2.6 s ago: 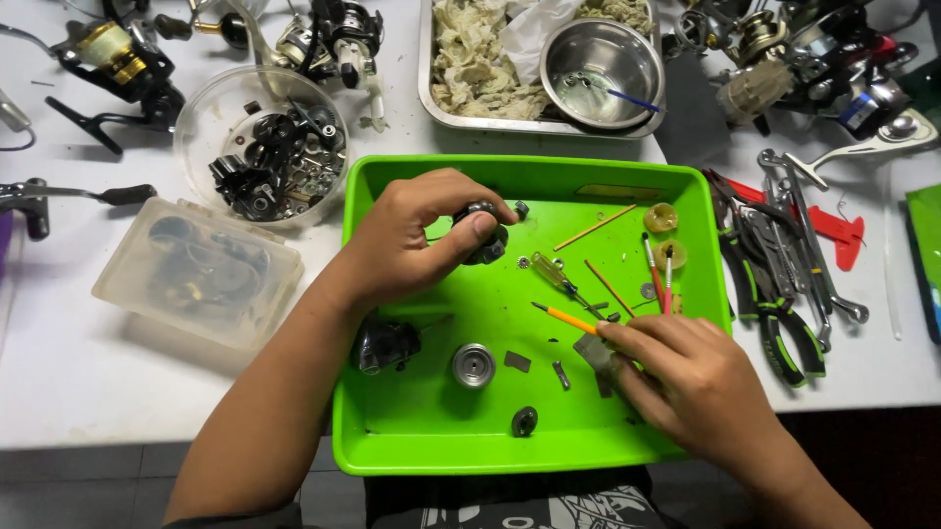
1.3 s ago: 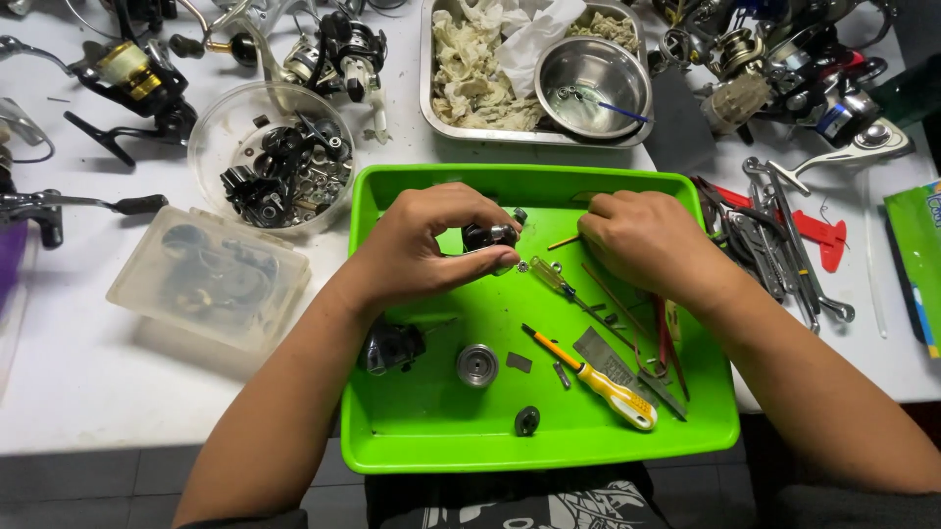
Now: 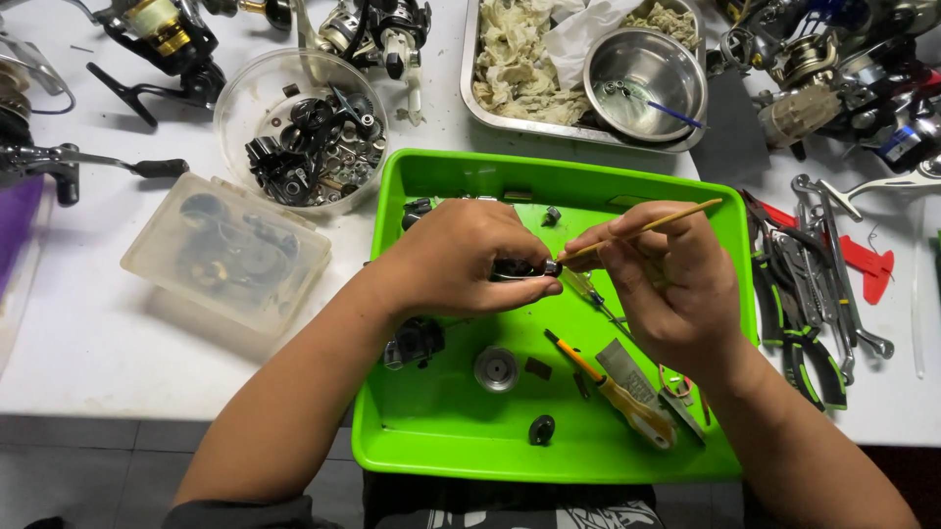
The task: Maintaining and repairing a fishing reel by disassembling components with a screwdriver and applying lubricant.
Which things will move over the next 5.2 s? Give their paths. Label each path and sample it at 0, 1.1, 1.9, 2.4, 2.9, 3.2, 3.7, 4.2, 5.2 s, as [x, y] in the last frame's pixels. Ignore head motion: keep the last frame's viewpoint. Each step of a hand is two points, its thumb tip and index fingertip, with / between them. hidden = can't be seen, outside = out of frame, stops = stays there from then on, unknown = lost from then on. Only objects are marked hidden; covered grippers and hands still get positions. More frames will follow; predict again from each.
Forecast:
thin yellow stick: [641, 231] [637, 248] [630, 249] [630, 253] [619, 246] [631, 251] [616, 268] [623, 265] [646, 241]
right hand: [609, 251]/[620, 237] [608, 264]/[617, 251] [596, 267]/[609, 252] [600, 273]/[610, 259] [592, 264]/[604, 252] [602, 272]/[615, 257] [591, 281]/[599, 266] [597, 279]/[606, 265] [617, 259]/[632, 245]

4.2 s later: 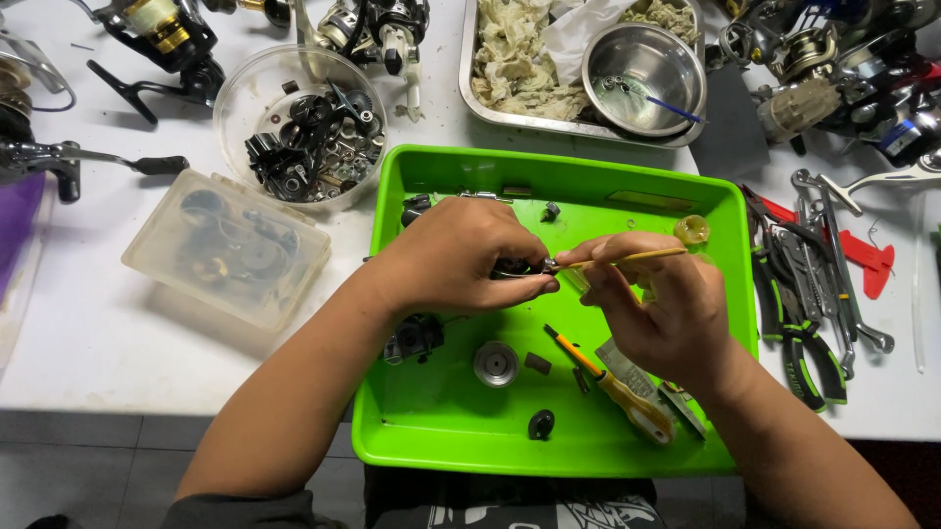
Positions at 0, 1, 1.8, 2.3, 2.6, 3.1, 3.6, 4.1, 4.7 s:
black reel rotor with bail wire: [522, 267] [523, 265] [518, 228] [522, 225] [530, 226] [562, 208] [555, 218] [557, 217] [531, 237]
thin yellow stick: [622, 260] [643, 236] [623, 235] stops
left hand: [552, 283]/[541, 274] [556, 283]/[544, 267] [554, 248]/[563, 188] [556, 260]/[548, 158] [565, 289]/[554, 141] [528, 175]/[554, 140] [524, 169]/[543, 149] [523, 166]/[534, 153] [531, 179]/[544, 171]
right hand: [594, 273]/[603, 258] [614, 253]/[629, 239] [571, 247]/[572, 162] [548, 217]/[526, 166] [547, 218]/[530, 183] [573, 199]/[552, 180] [571, 203]/[541, 205] [576, 200]/[540, 217] [556, 235]/[533, 219]

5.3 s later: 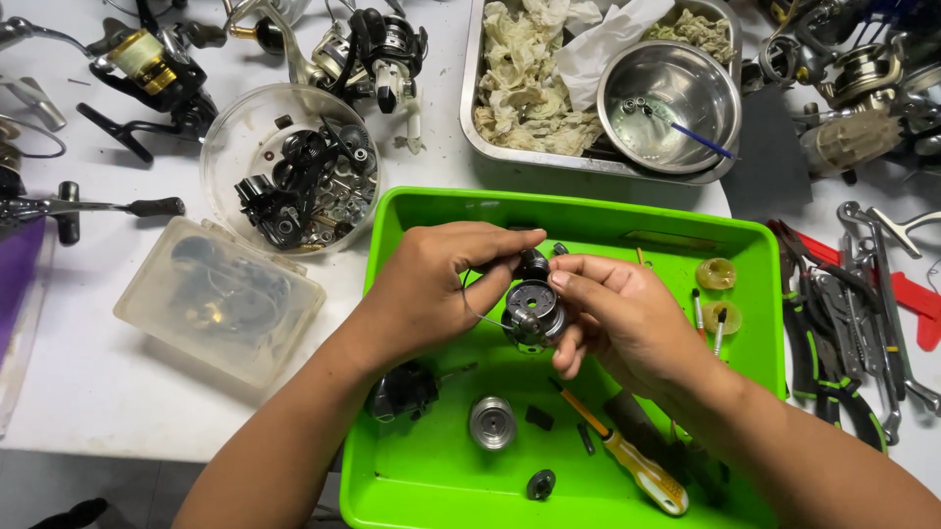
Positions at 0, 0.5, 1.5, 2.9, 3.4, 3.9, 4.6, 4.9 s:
black reel rotor with bail wire: [532, 309] [529, 309] [563, 300] [555, 264] [556, 264] [557, 265] [557, 274] [549, 292]
left hand: [512, 255]/[541, 237] [515, 261]/[535, 245] [505, 254]/[536, 219] [492, 266]/[556, 205] [492, 263]/[557, 206] [492, 262]/[557, 206] [534, 315]/[563, 213] [540, 350]/[568, 204]
right hand: [556, 281]/[532, 278] [553, 287]/[527, 283] [564, 276]/[538, 271] [590, 278]/[617, 212] [589, 282]/[615, 212] [585, 282]/[612, 211] [575, 285]/[610, 209] [559, 306]/[582, 274]

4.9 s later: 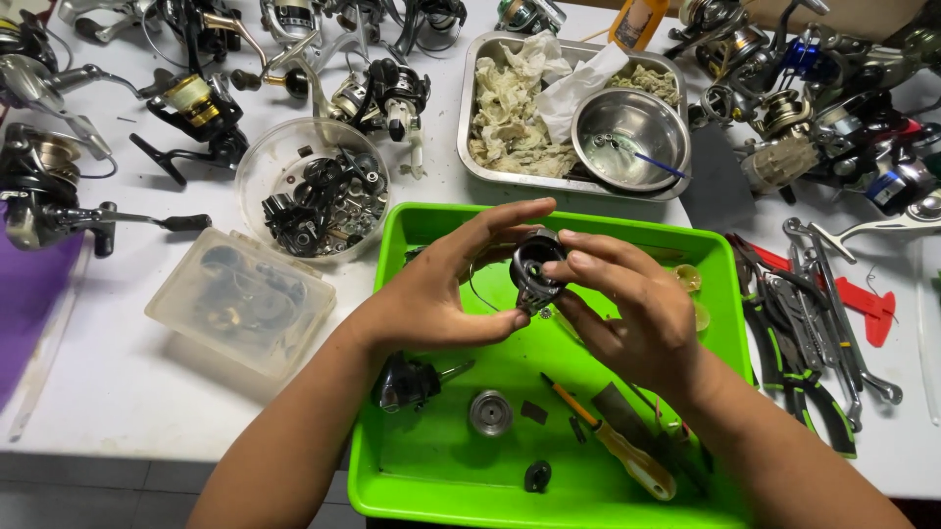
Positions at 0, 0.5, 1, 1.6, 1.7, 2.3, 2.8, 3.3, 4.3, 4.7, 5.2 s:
left hand: [531, 321]/[549, 196] [526, 322]/[531, 181] [531, 329]/[536, 182] [536, 333]/[540, 188] [536, 337]/[542, 190] [525, 332]/[543, 201] [525, 329]/[539, 198] [526, 335]/[540, 200] [523, 338]/[544, 205] [522, 332]/[544, 204] [515, 335]/[548, 207]
right hand: [546, 289]/[562, 250] [561, 296]/[612, 220] [562, 302]/[624, 210] [568, 302]/[609, 200] [570, 303]/[606, 197] [566, 311]/[580, 202] [556, 298]/[548, 262] [556, 305]/[537, 279] [556, 316]/[532, 291] [555, 305]/[546, 259] [555, 145]/[547, 125]

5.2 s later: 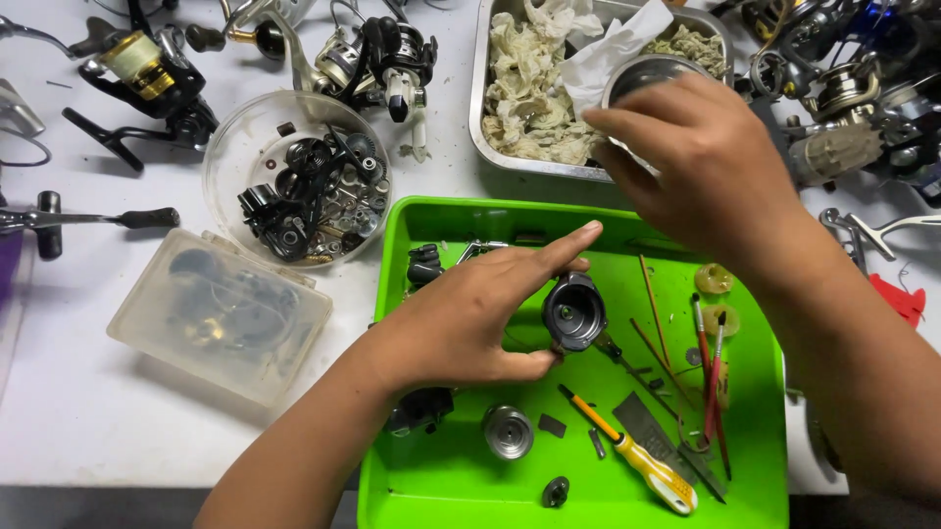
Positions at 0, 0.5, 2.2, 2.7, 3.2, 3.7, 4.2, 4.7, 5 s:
black reel rotor with bail wire: [573, 312] [574, 317] [572, 316] [530, 286] [513, 300] [504, 303] stops
crumpled white tissue wad: [556, 21] [556, 21] hidden hidden hidden [688, 45] [554, 200] [541, 122] [553, 92]
left hand: [546, 365]/[595, 226] [546, 366]/[594, 232] [540, 363]/[591, 234] [500, 329]/[545, 206] [482, 328]/[545, 227] [521, 323]/[532, 199] [549, 156]/[573, 96] [547, 130]/[558, 93] [567, 148]/[567, 49]
right hand: [597, 140]/[589, 116] [549, 105]/[549, 100] unknown

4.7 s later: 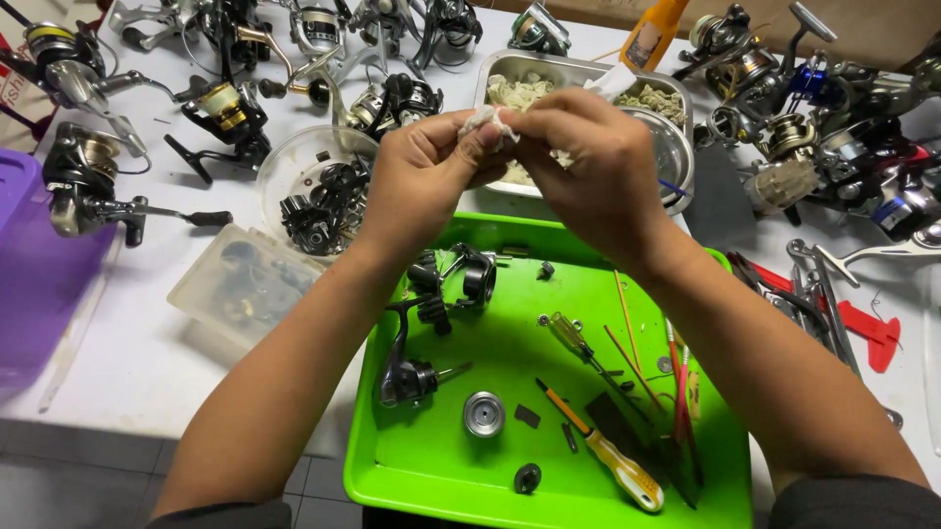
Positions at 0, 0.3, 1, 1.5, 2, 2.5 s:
crumpled white tissue wad: [490, 125] [499, 106] [503, 86] [499, 79] [521, 57] [514, 97]
left hand: [497, 133]/[511, 112] [515, 148]/[513, 81] [500, 122]/[510, 65] [513, 91]/[510, 61] [450, 66]/[470, 48] [260, 86]/[265, 149]
right hand: [507, 129]/[503, 116] [525, 130]/[509, 127] [550, 109]/[528, 59] [513, 124]/[515, 50] [530, 47]/[540, 51] [635, 189]/[616, 125]

